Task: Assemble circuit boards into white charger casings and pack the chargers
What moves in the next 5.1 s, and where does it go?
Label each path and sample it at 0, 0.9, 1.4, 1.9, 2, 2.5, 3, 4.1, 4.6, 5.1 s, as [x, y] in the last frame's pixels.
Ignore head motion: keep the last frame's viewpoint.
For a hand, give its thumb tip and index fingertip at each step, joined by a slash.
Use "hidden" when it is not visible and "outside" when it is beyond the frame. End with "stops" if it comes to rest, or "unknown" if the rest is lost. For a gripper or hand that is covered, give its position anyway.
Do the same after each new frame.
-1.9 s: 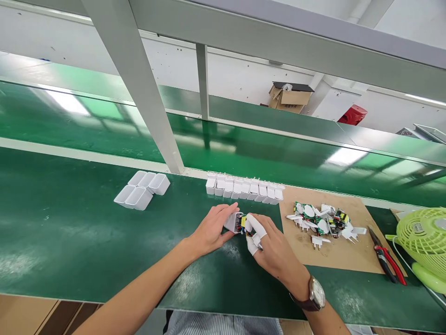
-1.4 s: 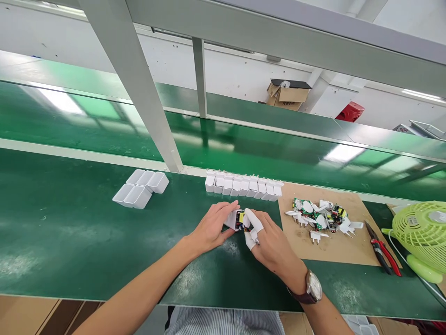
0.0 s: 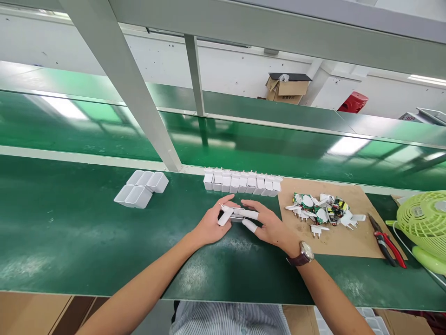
circuit board with white plug cap: [233, 213] [240, 206] [232, 211] [234, 210] [235, 208] [230, 211] [240, 212] [237, 209] [235, 212] [232, 212]
left hand: [230, 221]/[235, 198] [239, 224]/[229, 189] [233, 216]/[232, 193] [240, 229]/[226, 189] [239, 230]/[224, 189] [239, 226]/[226, 188] [244, 240]/[237, 200] [241, 229]/[231, 191] [239, 229]/[226, 191] [228, 216]/[222, 191]
right hand: [249, 220]/[239, 209] [247, 219]/[236, 209] [243, 221]/[233, 212] [243, 222]/[234, 212] [243, 223]/[234, 213] [240, 223]/[232, 210] [246, 212]/[238, 211] [244, 220]/[237, 210] stops

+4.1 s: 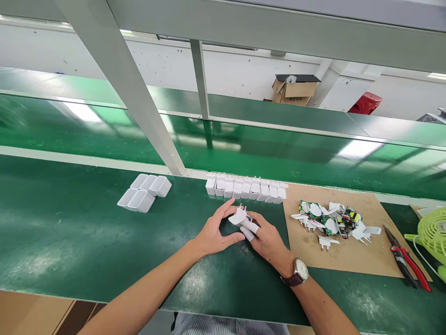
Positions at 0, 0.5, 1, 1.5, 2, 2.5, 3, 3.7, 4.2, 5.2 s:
white charger casing: [240, 221] [242, 222] [237, 221] [243, 220] [244, 222] [243, 221] [241, 225] [242, 229] [240, 226] [244, 230]
left hand: [243, 238]/[234, 198] [241, 238]/[228, 198] [230, 224]/[224, 198] [235, 225]/[227, 194] [242, 238]/[232, 196] [241, 241]/[226, 196] [241, 239]/[227, 197] [248, 244]/[232, 205] [248, 246]/[233, 203] [237, 237]/[236, 198]
right hand: [247, 228]/[240, 217] [246, 229]/[238, 218] [244, 230]/[241, 219] [246, 230]/[239, 218] [248, 231]/[238, 222] [247, 227]/[239, 215] [246, 229]/[240, 218] [248, 223]/[239, 223] [247, 224]/[236, 226] [243, 235]/[253, 210]

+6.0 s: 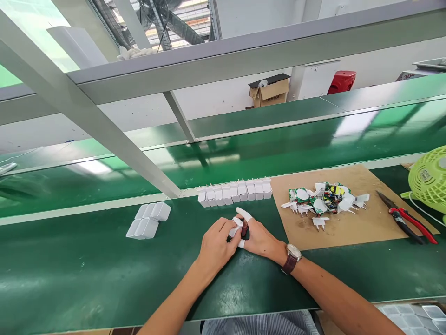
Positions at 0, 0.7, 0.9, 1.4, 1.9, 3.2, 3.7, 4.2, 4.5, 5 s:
white charger casing: [236, 229] [235, 229] [217, 229] [189, 205] [193, 201] stops
circuit board with white plug cap: [236, 227] [235, 226] [215, 226] [188, 201] [193, 198] stops
white charger casing: [162, 211] [162, 211] [162, 211] [162, 211] hidden [232, 215] [227, 225] [228, 225] [227, 223] [226, 228]
circuit board with white plug cap: hidden hidden hidden hidden hidden [360, 179] [250, 232] [241, 214] [239, 218] [235, 225]
left hand: [236, 229]/[237, 229] [235, 233]/[235, 233] [215, 231]/[214, 231] [189, 200]/[190, 205] [175, 207]/[173, 201] [233, 224]/[234, 216] [232, 233]/[228, 210] stops
right hand: [235, 240]/[235, 208] [235, 243]/[234, 211] [237, 244]/[235, 214] [238, 242]/[233, 219] [241, 242]/[233, 220] [345, 172]/[349, 156] [257, 242]/[244, 220] [251, 223]/[244, 204] [250, 225]/[241, 210] [246, 234]/[237, 216]

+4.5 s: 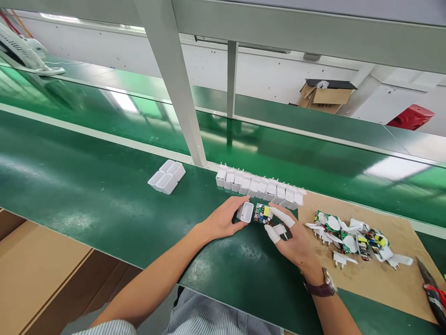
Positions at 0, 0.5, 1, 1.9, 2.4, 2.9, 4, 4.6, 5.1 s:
white charger casing: [245, 212] [246, 217] [246, 215] [249, 215] [252, 221] [252, 206] [251, 218] stops
circuit board with white plug cap: [262, 214] [258, 219] [256, 218] [258, 217] [254, 219] [247, 201] [248, 213] stops
left hand: [244, 223]/[249, 198] [249, 227]/[252, 201] [247, 222]/[253, 201] [248, 222]/[255, 202] [248, 227]/[256, 207] [247, 207]/[249, 187] [244, 214]/[244, 194] [246, 215]/[246, 196] [248, 223]/[249, 200]
right hand: [270, 226]/[268, 208] [264, 233]/[266, 213] [263, 231]/[263, 212] [264, 228]/[263, 207] [258, 229]/[256, 214] [252, 219]/[250, 208] [257, 226]/[249, 211] [256, 226]/[253, 214] [257, 234]/[252, 219]

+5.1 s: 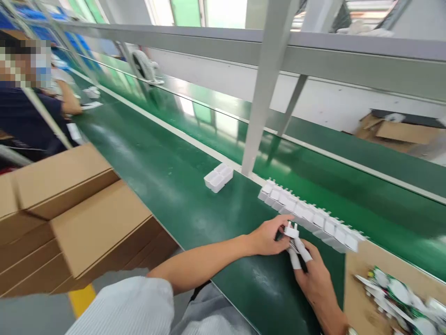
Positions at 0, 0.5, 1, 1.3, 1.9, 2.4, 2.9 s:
white charger casing: [292, 238] [300, 243] [301, 244] [297, 238] [296, 246] [296, 242] [294, 236]
circuit board with white plug cap: [292, 233] [300, 243] [301, 244] [303, 238] [296, 245] [296, 240] [295, 235]
left hand: [290, 242]/[295, 219] [305, 262]/[305, 227] [304, 259]/[306, 228] [300, 249]/[300, 216] [299, 262]/[311, 245] [301, 254]/[301, 247] [298, 247]/[293, 243]
right hand: [297, 258]/[294, 240] [308, 246]/[295, 240] [309, 245]/[294, 240] [301, 249]/[304, 239] [287, 253]/[301, 225] [285, 252]/[300, 223] [283, 249]/[299, 221]

